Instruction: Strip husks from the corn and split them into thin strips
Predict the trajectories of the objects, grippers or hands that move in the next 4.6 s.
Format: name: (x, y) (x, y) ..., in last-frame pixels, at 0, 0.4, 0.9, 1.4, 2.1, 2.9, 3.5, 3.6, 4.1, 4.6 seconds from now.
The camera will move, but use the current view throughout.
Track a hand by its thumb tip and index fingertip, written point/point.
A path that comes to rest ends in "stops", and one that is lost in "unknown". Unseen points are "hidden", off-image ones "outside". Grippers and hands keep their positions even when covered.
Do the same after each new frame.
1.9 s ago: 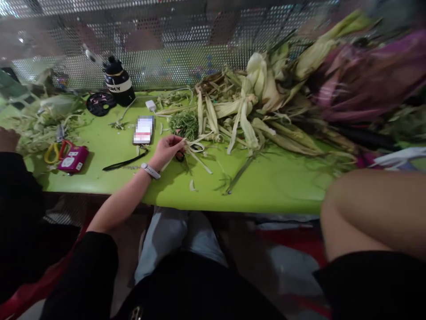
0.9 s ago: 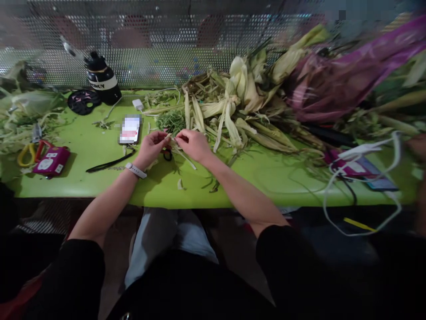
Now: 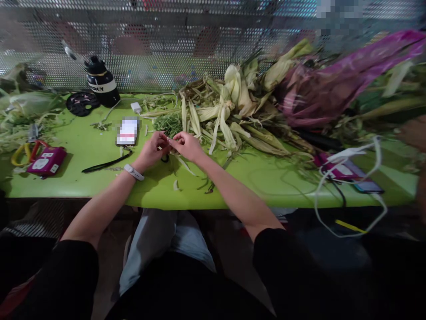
knotted pale corn husk strips: (169, 141) (171, 141) (174, 144) (182, 159) (166, 142) (172, 147) (171, 145) (166, 140) (164, 139) (160, 135)
left hand: (172, 149)/(166, 142) (173, 151)/(165, 141) (174, 150)/(175, 150) (181, 167)/(184, 167) (165, 141)/(168, 142) (180, 152)/(173, 158) (179, 148)/(181, 147) (175, 143)/(177, 142) (174, 140)/(170, 144) (169, 136)/(169, 135)
right hand: (168, 140)/(173, 143) (172, 141)/(174, 142) (171, 137)/(173, 139) (175, 129)/(179, 134) (172, 141)/(177, 143) (175, 138)/(175, 143) (193, 112)/(190, 116) (209, 106)/(199, 118) (160, 155)/(167, 159) (166, 145)/(172, 155)

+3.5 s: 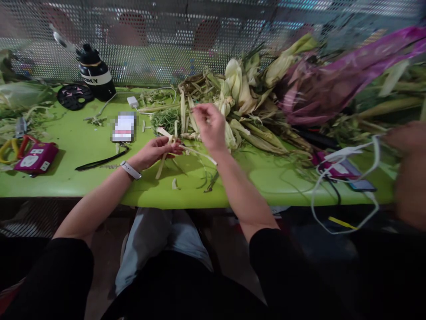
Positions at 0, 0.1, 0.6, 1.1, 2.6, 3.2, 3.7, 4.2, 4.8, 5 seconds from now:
knotted pale corn husk strips: (169, 142) (165, 137) (162, 136) (158, 132) (173, 142) (166, 138) (165, 135) (167, 138) stops
left hand: (178, 145)/(180, 144) (174, 140)/(175, 139) (172, 137)/(169, 141) (168, 133)/(167, 131) (179, 145)/(176, 152) (170, 137)/(166, 142) (163, 128)/(161, 136) stops
right hand: (194, 108)/(189, 111) (210, 101)/(199, 114) (157, 152)/(165, 157) (164, 142)/(170, 153) (171, 127)/(174, 131) (171, 132)/(177, 145) (169, 128)/(173, 140) (165, 137)/(173, 140) (168, 137)/(172, 140) (169, 137)/(172, 139)

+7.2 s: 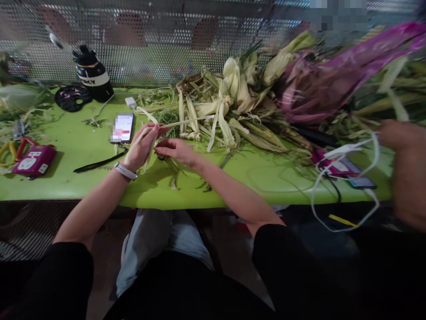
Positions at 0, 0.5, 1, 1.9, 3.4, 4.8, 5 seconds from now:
knotted pale corn husk strips: (158, 127) (158, 131) (162, 134) (163, 139) (161, 148) (154, 128) (153, 128)
left hand: (158, 127)/(160, 129) (159, 127)/(159, 131) (167, 138)/(162, 134) (167, 139)/(162, 139) (175, 151)/(169, 154) (147, 117)/(163, 126) (154, 124)/(161, 125)
right hand: (154, 151)/(157, 151) (161, 148)/(168, 149) (168, 127)/(174, 145) (166, 133)/(178, 154) (161, 147)/(160, 148) unknown

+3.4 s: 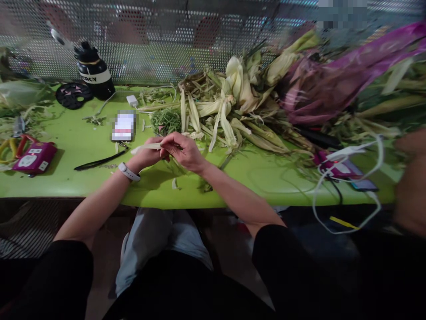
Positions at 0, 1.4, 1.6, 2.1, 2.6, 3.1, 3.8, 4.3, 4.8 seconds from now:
knotted pale corn husk strips: (162, 147) (155, 126) (154, 126) (153, 126) (164, 131) (165, 133) (159, 133) (170, 134) (169, 133)
left hand: (176, 151)/(170, 153) (149, 115)/(164, 125) (155, 123)/(162, 124) (155, 123)/(156, 124) (165, 133)/(165, 134) (168, 137)/(166, 134) (160, 134)/(158, 132) (167, 140)/(168, 134) (168, 136)/(169, 136)

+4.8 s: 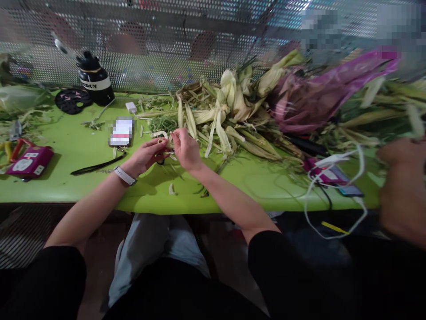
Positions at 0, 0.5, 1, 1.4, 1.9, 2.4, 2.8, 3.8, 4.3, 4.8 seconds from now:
knotted pale corn husk strips: (167, 140) (165, 137) (154, 134) (152, 135) (153, 135) (167, 143) (165, 143) (158, 138) (163, 141) (164, 142)
left hand: (166, 142)/(167, 142) (166, 141)/(165, 136) (155, 133)/(150, 130) (155, 134)/(148, 133) (156, 136)/(151, 135) (166, 149)/(165, 148) (166, 148)/(162, 145) (158, 141)/(149, 137) (162, 145)/(154, 141) (163, 147)/(156, 141)
right hand: (171, 134)/(171, 136) (169, 134)/(170, 139) (164, 145)/(168, 130) (168, 154)/(152, 140) (160, 156)/(153, 156) (174, 131)/(174, 137) (172, 132)/(174, 138) (164, 144)/(168, 150) (167, 145)/(172, 154) (165, 147)/(171, 154)

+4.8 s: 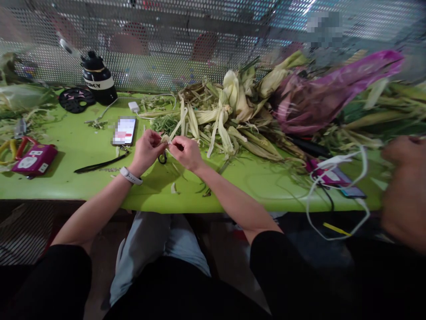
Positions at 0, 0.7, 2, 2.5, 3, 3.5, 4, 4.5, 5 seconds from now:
knotted pale corn husk strips: (167, 141) (166, 144) (175, 149) (183, 161) (182, 160) (173, 149) (174, 150) (162, 137) (159, 131)
left hand: (166, 146)/(159, 140) (168, 147)/(160, 141) (174, 155)/(174, 156) (181, 169)/(182, 172) (182, 163)/(187, 174) (177, 147)/(177, 156) (178, 149)/(177, 155) (169, 140)/(165, 142) (163, 134)/(166, 133)
right hand: (168, 146)/(174, 153) (168, 146)/(174, 153) (171, 136)/(177, 140) (178, 125)/(183, 133) (177, 128)/(179, 134) (173, 133)/(175, 133) (184, 123)/(184, 126) (175, 144)/(179, 148) (171, 141)/(174, 145)

